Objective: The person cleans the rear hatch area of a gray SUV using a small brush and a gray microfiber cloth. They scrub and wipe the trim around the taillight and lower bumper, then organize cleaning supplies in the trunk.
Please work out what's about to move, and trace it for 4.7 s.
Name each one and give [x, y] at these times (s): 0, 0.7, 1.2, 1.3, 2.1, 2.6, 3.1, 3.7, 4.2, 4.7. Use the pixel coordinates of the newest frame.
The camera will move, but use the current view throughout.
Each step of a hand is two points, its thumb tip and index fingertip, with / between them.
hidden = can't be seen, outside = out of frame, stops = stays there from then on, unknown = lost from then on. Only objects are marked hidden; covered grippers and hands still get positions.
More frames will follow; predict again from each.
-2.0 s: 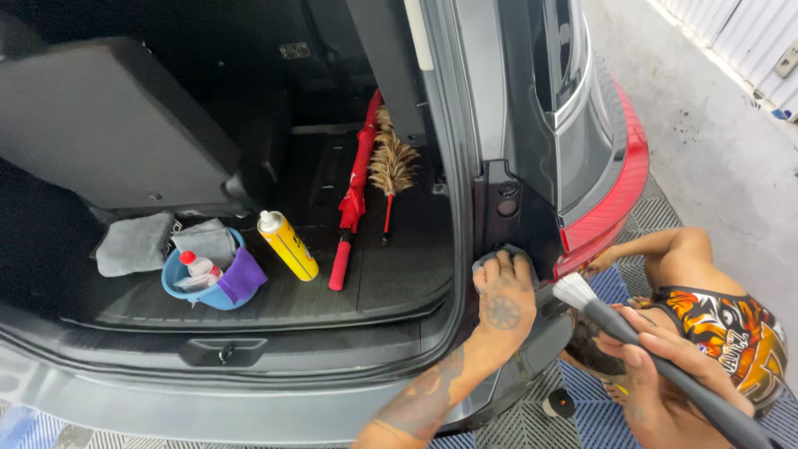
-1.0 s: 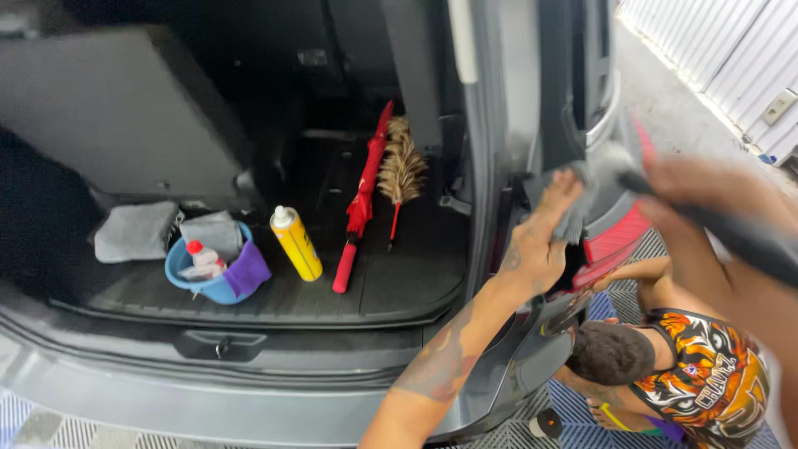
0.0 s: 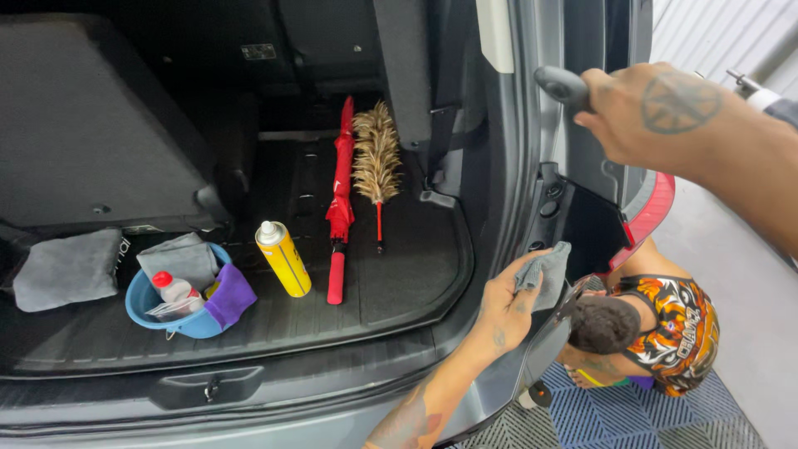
gray microfiber cloth: [545, 274] [528, 276] [604, 172] [596, 162] [502, 170] hidden hidden [493, 152] [430, 269] [368, 386]
black detailing brush with white bristles: [564, 86] [581, 89] [716, 129] [710, 155] [656, 168] [631, 140] [597, 126] hidden hidden hidden
left hand: [541, 274]/[552, 255] [526, 272]/[536, 254] [615, 193]/[581, 141] [612, 181]/[578, 129] [469, 161]/[471, 131] unknown
right hand: [580, 119]/[605, 100] [580, 129]/[602, 115] [715, 146]/[722, 110] [710, 167]/[712, 129] [622, 176]/[624, 162] [646, 142]/[643, 136] [576, 147]/[574, 141] [434, 244]/[429, 236] [347, 349]/[340, 342] [332, 399]/[323, 390]

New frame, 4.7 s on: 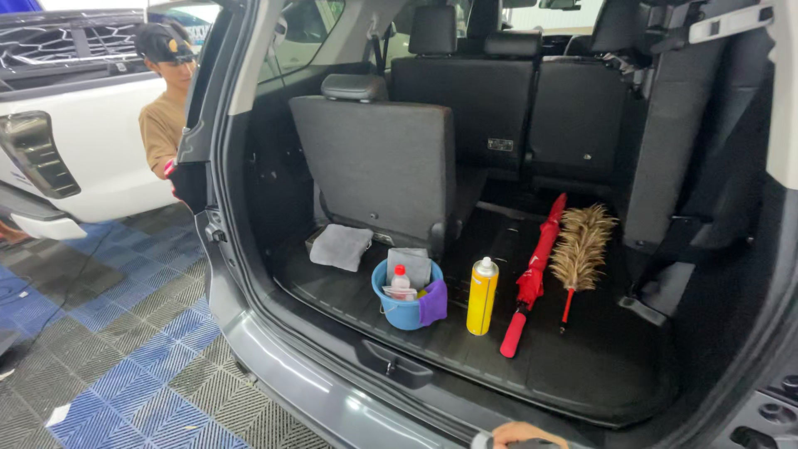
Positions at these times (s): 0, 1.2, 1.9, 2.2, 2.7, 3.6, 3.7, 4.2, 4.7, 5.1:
gray microfiber cloth: [524, 443] [393, 377] [398, 370] [393, 357] [400, 363] [419, 351] [415, 359] [434, 389] [420, 301] [404, 287]
black detailing brush with white bristles: hidden [427, 425] [421, 442] [410, 424] [432, 419] [444, 415] [448, 429] outside [493, 373] [458, 359]
clear plastic packet: [399, 293] [399, 293] [399, 293] [399, 293] [399, 293] [399, 293] [399, 293] [399, 293] [415, 311] [413, 305]
left hand: [478, 433]/[482, 433] [380, 387]/[395, 390] [404, 392]/[415, 402] [397, 386]/[420, 391] [398, 379]/[425, 388] [414, 373]/[437, 375] [410, 373]/[431, 377] [410, 352]/[415, 348] [416, 324]/[415, 324] [416, 316]/[416, 314]
right hand: [487, 433]/[483, 420] [409, 424]/[410, 422] [416, 443]/[424, 445] [397, 426]/[409, 426] [415, 416]/[418, 422] [425, 412]/[438, 409] [430, 418]/[439, 420] outside [476, 365]/[481, 365] [458, 337]/[459, 348]

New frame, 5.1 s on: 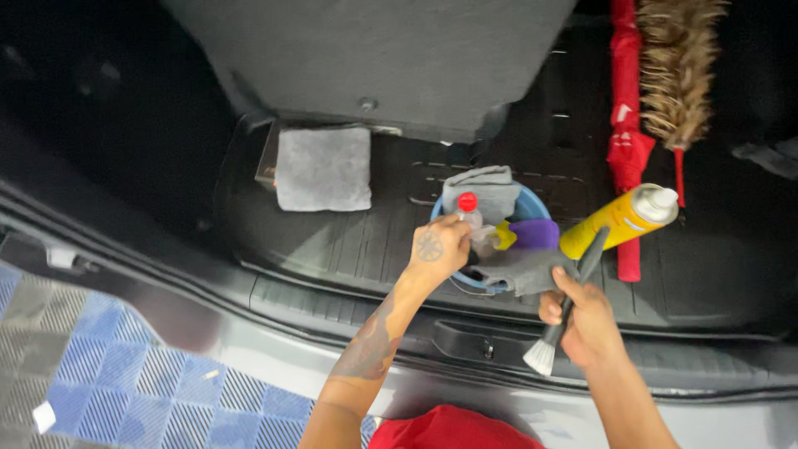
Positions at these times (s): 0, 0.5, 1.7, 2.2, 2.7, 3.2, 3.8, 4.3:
gray microfiber cloth: [521, 271] [508, 288] [487, 289] stops
black detailing brush with white bristles: [567, 303] [544, 327] [551, 291] [571, 207] [462, 217] hidden hidden hidden
purple cloth: [534, 236] [534, 236] [526, 238] [566, 279] [530, 365] [493, 331] [528, 332] [522, 330]
clear plastic packet: [481, 242] [487, 254] [483, 261] stops
left hand: [466, 237]/[467, 235] [477, 246]/[475, 243] [517, 285]/[533, 264] [555, 297]/[560, 284] [513, 363]/[507, 348] [477, 316]/[474, 314] [510, 325]/[522, 319] [504, 332]/[517, 319]
right hand: [558, 271]/[561, 286] [536, 297]/[527, 317] [536, 271]/[535, 262] [563, 219]/[579, 197] [462, 223]/[469, 196] [561, 300]/[525, 269] [528, 342]/[546, 322] [528, 348]/[541, 334]

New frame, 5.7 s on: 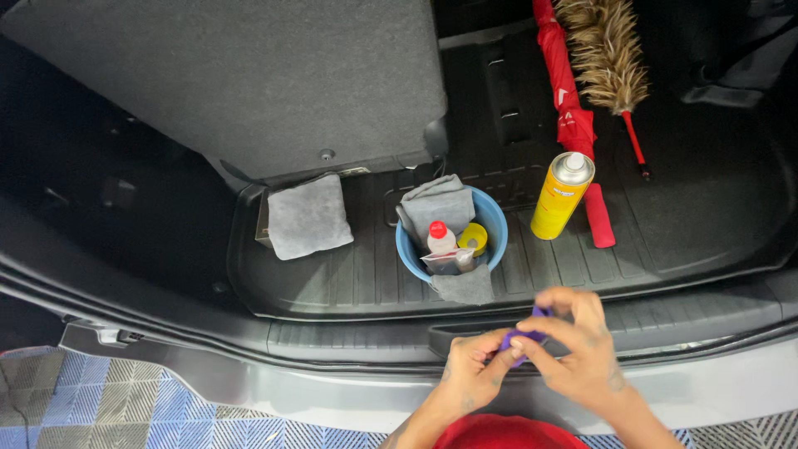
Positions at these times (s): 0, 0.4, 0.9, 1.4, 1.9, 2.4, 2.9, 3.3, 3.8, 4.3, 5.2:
purple cloth: [524, 337] [512, 336] [518, 288] [487, 230] [485, 245] [487, 229] [489, 235] [501, 245] [494, 235] [514, 246] [495, 250]
left hand: [519, 350]/[524, 333] [497, 342]/[498, 327] [503, 284]/[522, 268] [484, 231]/[505, 204] [484, 247]/[498, 225] [475, 229]/[486, 223] [476, 242]/[486, 233] [492, 277]/[504, 260] [472, 259]/[482, 249] [518, 294]/[525, 271] [518, 314]/[528, 297]
right hand: [523, 341]/[530, 321] [544, 338]/[543, 323] [541, 251]/[536, 239] [498, 197]/[494, 192] [500, 221]/[495, 215] [518, 218]/[515, 207] [512, 217]/[509, 208] [535, 236]/[531, 226] [522, 226]/[518, 216] [557, 236]/[553, 227] [571, 258]/[562, 246]

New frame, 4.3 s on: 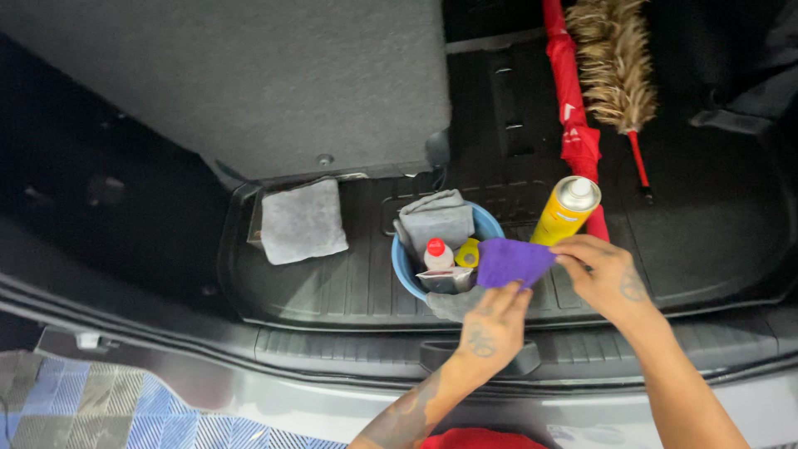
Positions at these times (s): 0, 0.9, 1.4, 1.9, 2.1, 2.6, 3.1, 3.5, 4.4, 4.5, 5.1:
purple cloth: [512, 263] [493, 266] [500, 268] [509, 271] [508, 273] [472, 303] stops
folded light gray towel: [435, 218] [435, 218] [435, 218] [435, 218] [435, 218] [435, 218] [442, 228] [420, 228] [430, 212] [485, 210] [504, 207]
small blue bucket: [448, 254] [448, 254] [448, 254] [448, 254] [449, 256] [440, 265] [433, 264] [434, 264] [446, 262] stops
left hand: [515, 314]/[523, 291] [514, 333]/[524, 316] [494, 301]/[486, 282] [498, 305]/[492, 289] [494, 307]/[487, 290] [446, 325]/[450, 310] [445, 313]/[452, 285] [453, 269]/[453, 239] [451, 323]/[433, 221] [442, 264]/[427, 199] [461, 230]/[456, 212]
right hand: [558, 257]/[554, 247] [570, 278]/[561, 265] [508, 254]/[511, 235] [509, 247]/[507, 237] [508, 253]/[508, 240] [486, 261]/[492, 247] [472, 229]/[484, 210] [474, 284]/[445, 258] [507, 264]/[469, 225] [545, 234]/[530, 173] [541, 217]/[545, 176]

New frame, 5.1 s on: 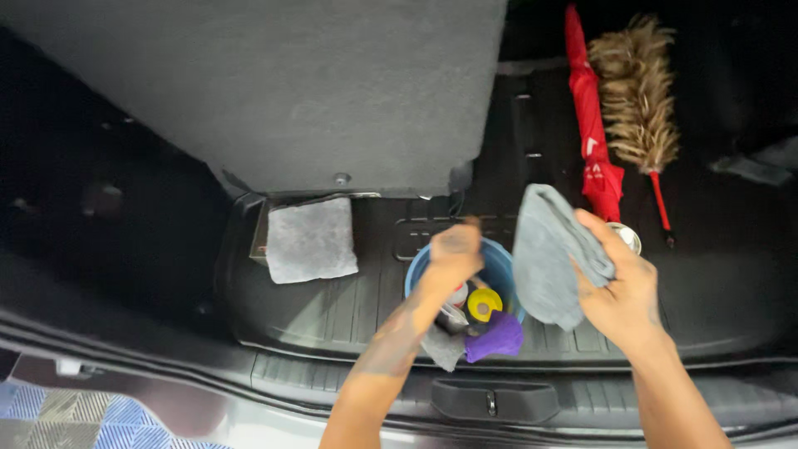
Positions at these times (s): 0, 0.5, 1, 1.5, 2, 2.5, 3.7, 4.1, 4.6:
black detailing brush with white bristles: [473, 256] [428, 274] [425, 270] [423, 250] [424, 276] stops
folded light gray towel: [554, 256] [479, 258] [459, 249] [469, 243] [459, 244] stops
yellow spray can: [623, 239] [623, 239] [623, 239] [623, 239] [623, 239] [591, 265] [502, 275] [480, 277] [473, 264]
left hand: [474, 257]/[470, 238] [439, 279]/[438, 269] [441, 274]/[435, 266] [444, 249]/[433, 237] [419, 258]/[407, 244] [429, 312]/[425, 307] [433, 322]/[430, 316] [435, 320]/[431, 314] [433, 317]/[426, 304]
right hand: [572, 258]/[581, 217] [514, 266]/[490, 233] [478, 254]/[465, 231] [480, 226]/[488, 201] [584, 254]/[678, 215] [586, 279]/[639, 234] [495, 276]/[517, 225] [471, 287]/[485, 243] [470, 290]/[489, 218]

